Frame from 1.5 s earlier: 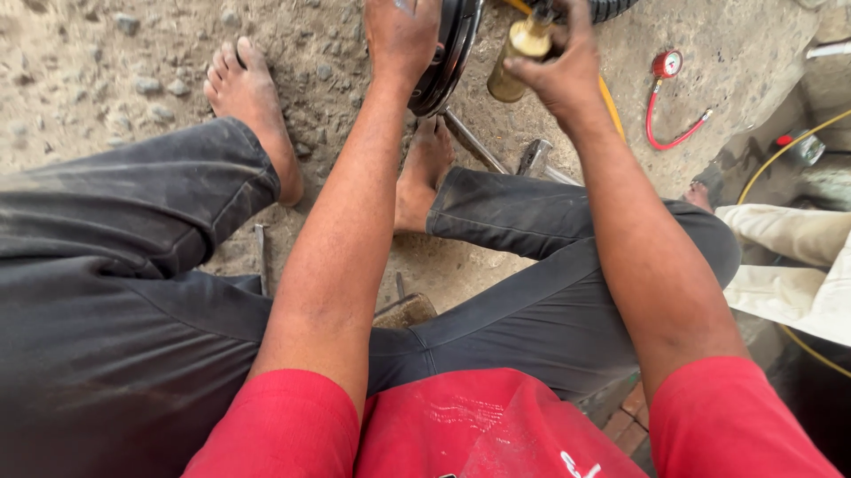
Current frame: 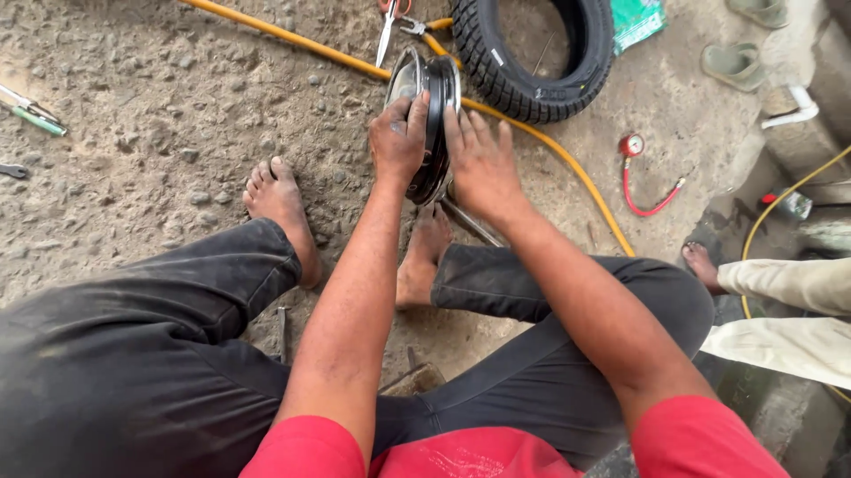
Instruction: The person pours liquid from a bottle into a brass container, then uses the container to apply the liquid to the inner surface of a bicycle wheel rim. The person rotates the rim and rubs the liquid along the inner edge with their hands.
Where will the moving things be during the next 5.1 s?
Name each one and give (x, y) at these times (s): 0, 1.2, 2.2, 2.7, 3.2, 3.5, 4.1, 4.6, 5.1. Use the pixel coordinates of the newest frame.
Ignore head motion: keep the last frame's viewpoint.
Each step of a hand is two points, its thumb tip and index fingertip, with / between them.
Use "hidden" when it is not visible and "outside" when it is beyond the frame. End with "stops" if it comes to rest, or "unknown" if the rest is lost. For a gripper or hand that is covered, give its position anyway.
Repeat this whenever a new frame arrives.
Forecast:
left hand: (423, 95)/(421, 106) (428, 103)/(420, 122) (427, 101)/(411, 116) (428, 105)/(415, 124) (427, 98)/(415, 115) (407, 135)/(398, 141) (422, 111)/(415, 120) (422, 108)/(416, 122) (423, 106)/(419, 127)
right hand: (466, 155)/(452, 103) (469, 113)/(450, 70) (462, 154)/(449, 99) (464, 148)/(448, 93) (462, 154)/(457, 98) (453, 135)/(456, 87) (463, 127)/(447, 65) (453, 111)/(442, 58) (447, 153)/(437, 100)

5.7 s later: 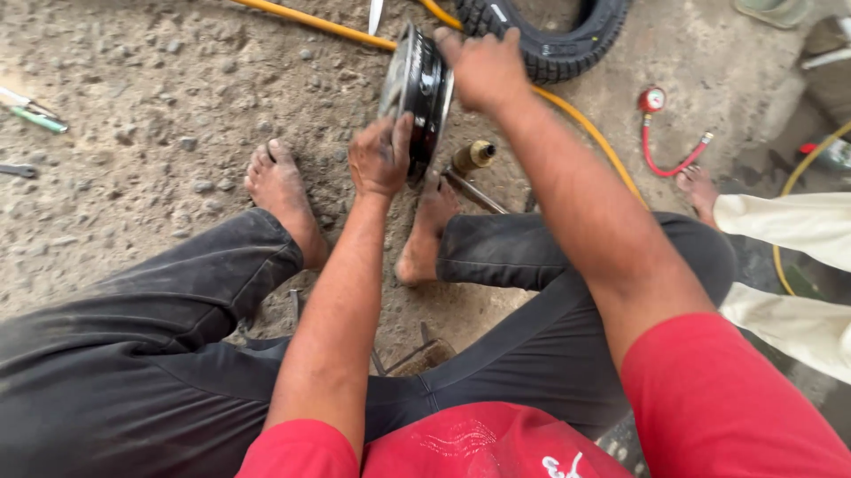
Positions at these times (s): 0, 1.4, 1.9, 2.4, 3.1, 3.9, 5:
black and silver wheel rim: (419, 101) (425, 91) (426, 97) (419, 84) (415, 86) stops
left hand: (409, 108)/(400, 128) (417, 73)/(413, 89) (419, 80)/(413, 99) (405, 112)/(395, 123) (392, 135)/(384, 143) (397, 94)/(387, 114) (394, 94)/(384, 108)
right hand: (461, 74)/(438, 23) (444, 91)/(433, 36) (467, 67)/(450, 18) (451, 115)/(446, 57) (452, 107)/(449, 45) (445, 116)/(441, 55) (447, 120)/(444, 45)

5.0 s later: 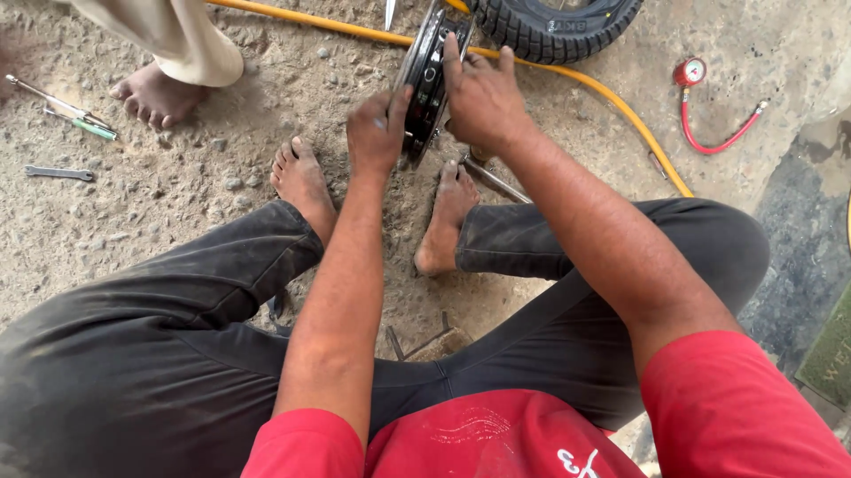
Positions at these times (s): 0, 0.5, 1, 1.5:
black and silver wheel rim: (429, 82) (432, 63) (383, 85) (396, 106)
left hand: (408, 84)/(400, 100) (410, 80)/(404, 95) (287, 52)/(327, 89) (356, 41)/(405, 82)
right hand: (464, 108)/(457, 32) (443, 127)/(430, 69) (432, 111)/(422, 27) (437, 89)/(382, 52)

